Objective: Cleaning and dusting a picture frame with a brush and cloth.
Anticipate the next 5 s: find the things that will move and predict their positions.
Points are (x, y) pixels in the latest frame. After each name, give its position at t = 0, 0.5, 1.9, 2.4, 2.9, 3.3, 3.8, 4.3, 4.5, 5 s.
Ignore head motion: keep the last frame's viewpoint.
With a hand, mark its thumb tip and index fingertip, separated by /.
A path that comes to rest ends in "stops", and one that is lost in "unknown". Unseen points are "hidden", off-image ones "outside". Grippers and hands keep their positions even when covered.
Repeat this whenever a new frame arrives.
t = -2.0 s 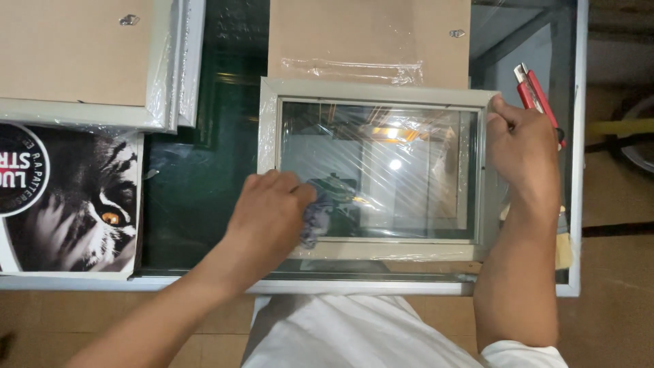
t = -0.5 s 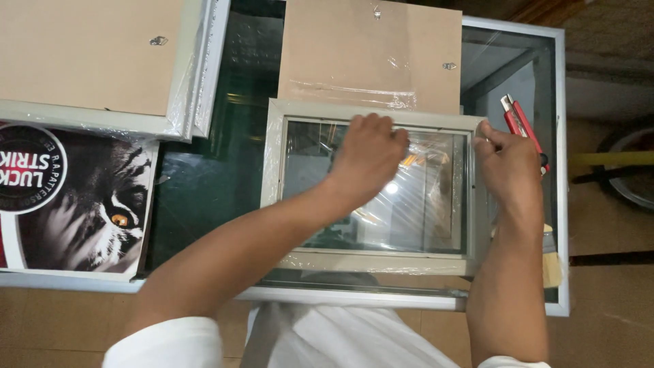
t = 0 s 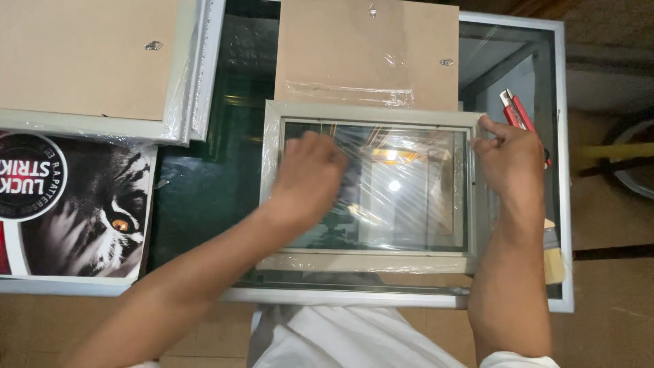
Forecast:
blue cleaning cloth: (345, 184) hidden (317, 167) (312, 191) (308, 215) (304, 235) (456, 229) (325, 203) (337, 192) (450, 197)
left hand: (327, 180)/(338, 162) (440, 201)/(441, 194) (301, 155)/(298, 147) (454, 149)/(450, 143) (442, 243)/(442, 238) (289, 225)/(294, 216) (446, 217)/(449, 209) (303, 193)/(311, 183) (321, 184)/(326, 174) (435, 184)/(441, 178)

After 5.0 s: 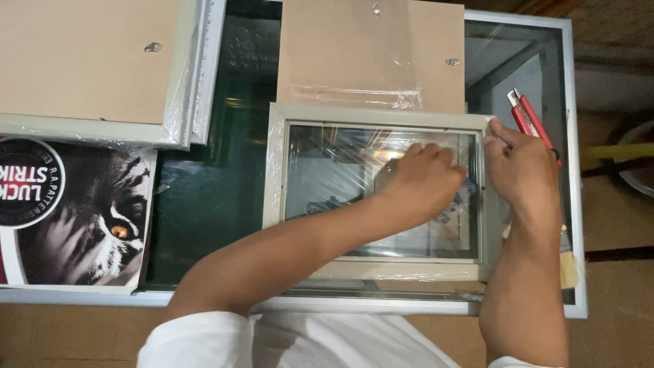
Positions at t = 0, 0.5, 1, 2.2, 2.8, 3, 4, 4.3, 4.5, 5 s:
blue cleaning cloth: (457, 198) (325, 185) (478, 186) hidden hidden hidden (375, 163) (366, 174) (359, 170) (403, 155)
left hand: (441, 185)/(447, 179) (303, 173)/(308, 169) (462, 167)/(467, 156) (486, 137)/(477, 133) (467, 262)/(458, 252) (467, 191)/(460, 186) (362, 167)/(368, 122) (307, 130)/(306, 90) (271, 93)/(265, 90) (269, 93)/(265, 98)
right hand: (493, 146)/(496, 130) (493, 145)/(498, 129) (493, 146)/(497, 127) (486, 146)/(487, 142) (507, 153)/(493, 131) (506, 157)/(492, 134) (409, 185)/(400, 150) (372, 189)/(375, 170) (355, 194)/(366, 163) (400, 164)/(401, 136)

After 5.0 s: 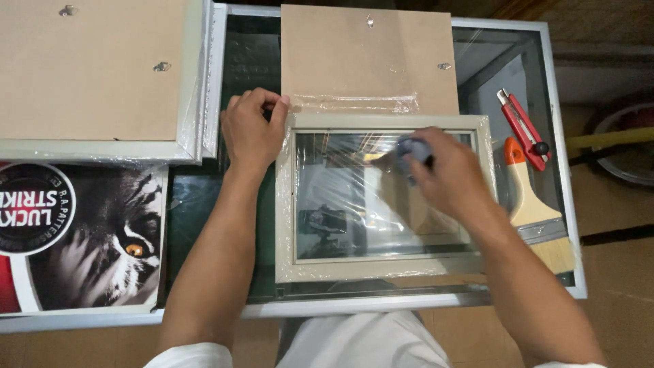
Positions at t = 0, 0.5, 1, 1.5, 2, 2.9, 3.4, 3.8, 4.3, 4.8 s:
blue cleaning cloth: (413, 155) (290, 160) (457, 154) (294, 148) (373, 229) (435, 175) (337, 155) (410, 144) (452, 151) (328, 182)
left hand: (283, 103)/(279, 107) (290, 105)/(282, 116) (290, 105)/(282, 116) (291, 102)/(280, 112) (286, 111)/(282, 111) (286, 146)/(281, 109) stops
right hand: (411, 164)/(409, 138) (305, 176)/(308, 161) (452, 170)/(462, 150) (312, 147)/(301, 138) (390, 243)/(374, 226) (403, 213)/(429, 171) (309, 223)/(323, 162) (357, 192)/(391, 142) (410, 186)/(444, 150) (299, 260)/(316, 189)

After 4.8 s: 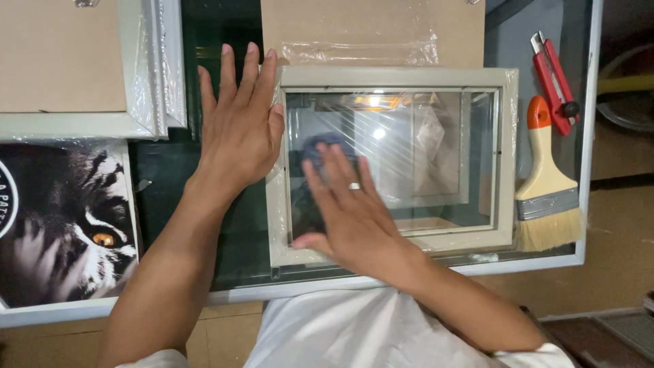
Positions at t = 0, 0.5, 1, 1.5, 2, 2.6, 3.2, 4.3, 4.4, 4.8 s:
blue cleaning cloth: (327, 153) (361, 152) (483, 178) (305, 108) (312, 221) (419, 162) (429, 104) (331, 118) (299, 104) (306, 201)
right hand: (293, 245)/(312, 162) (314, 240)/(344, 159) (428, 215)/(474, 172) (282, 198)/(290, 116) (319, 292)/(307, 239) (391, 228)/(404, 168) (395, 158)/(410, 108) (323, 187)/(323, 131) (304, 161)/(291, 112) (335, 241)/(306, 224)

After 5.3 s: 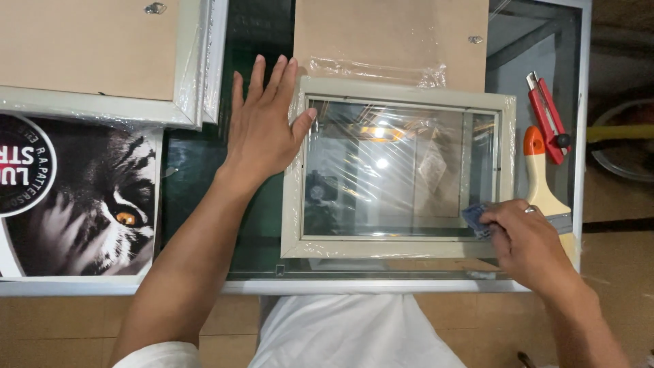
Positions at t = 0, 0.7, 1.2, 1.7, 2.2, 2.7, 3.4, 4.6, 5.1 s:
blue cleaning cloth: (477, 219) (397, 208) (352, 186) (455, 152) (457, 149) (452, 160) (329, 121) (355, 189) (400, 145)
right hand: (497, 232)/(484, 223) (415, 224)/(396, 203) (367, 205)/(352, 169) (481, 165)/(490, 147) (446, 163)/(464, 159) (464, 172)/(465, 156) (327, 155)/(317, 123) (349, 214)/(340, 204) (362, 183)/(373, 145)

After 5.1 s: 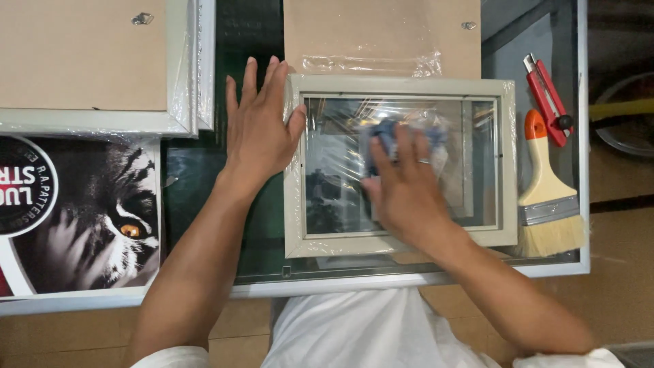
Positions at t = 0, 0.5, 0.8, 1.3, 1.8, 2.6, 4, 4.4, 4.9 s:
blue cleaning cloth: (401, 141) (469, 122) (339, 121) (459, 153) (329, 208) (322, 188) (319, 111) (504, 99) (452, 209)
right hand: (364, 182)/(374, 142) (431, 155)/(459, 123) (298, 191)/(309, 135) (428, 198)/(439, 150) (343, 265)/(329, 214) (338, 249)/(321, 198) (289, 161)/(305, 111) (474, 129)/(497, 108) (463, 227)/(451, 211)

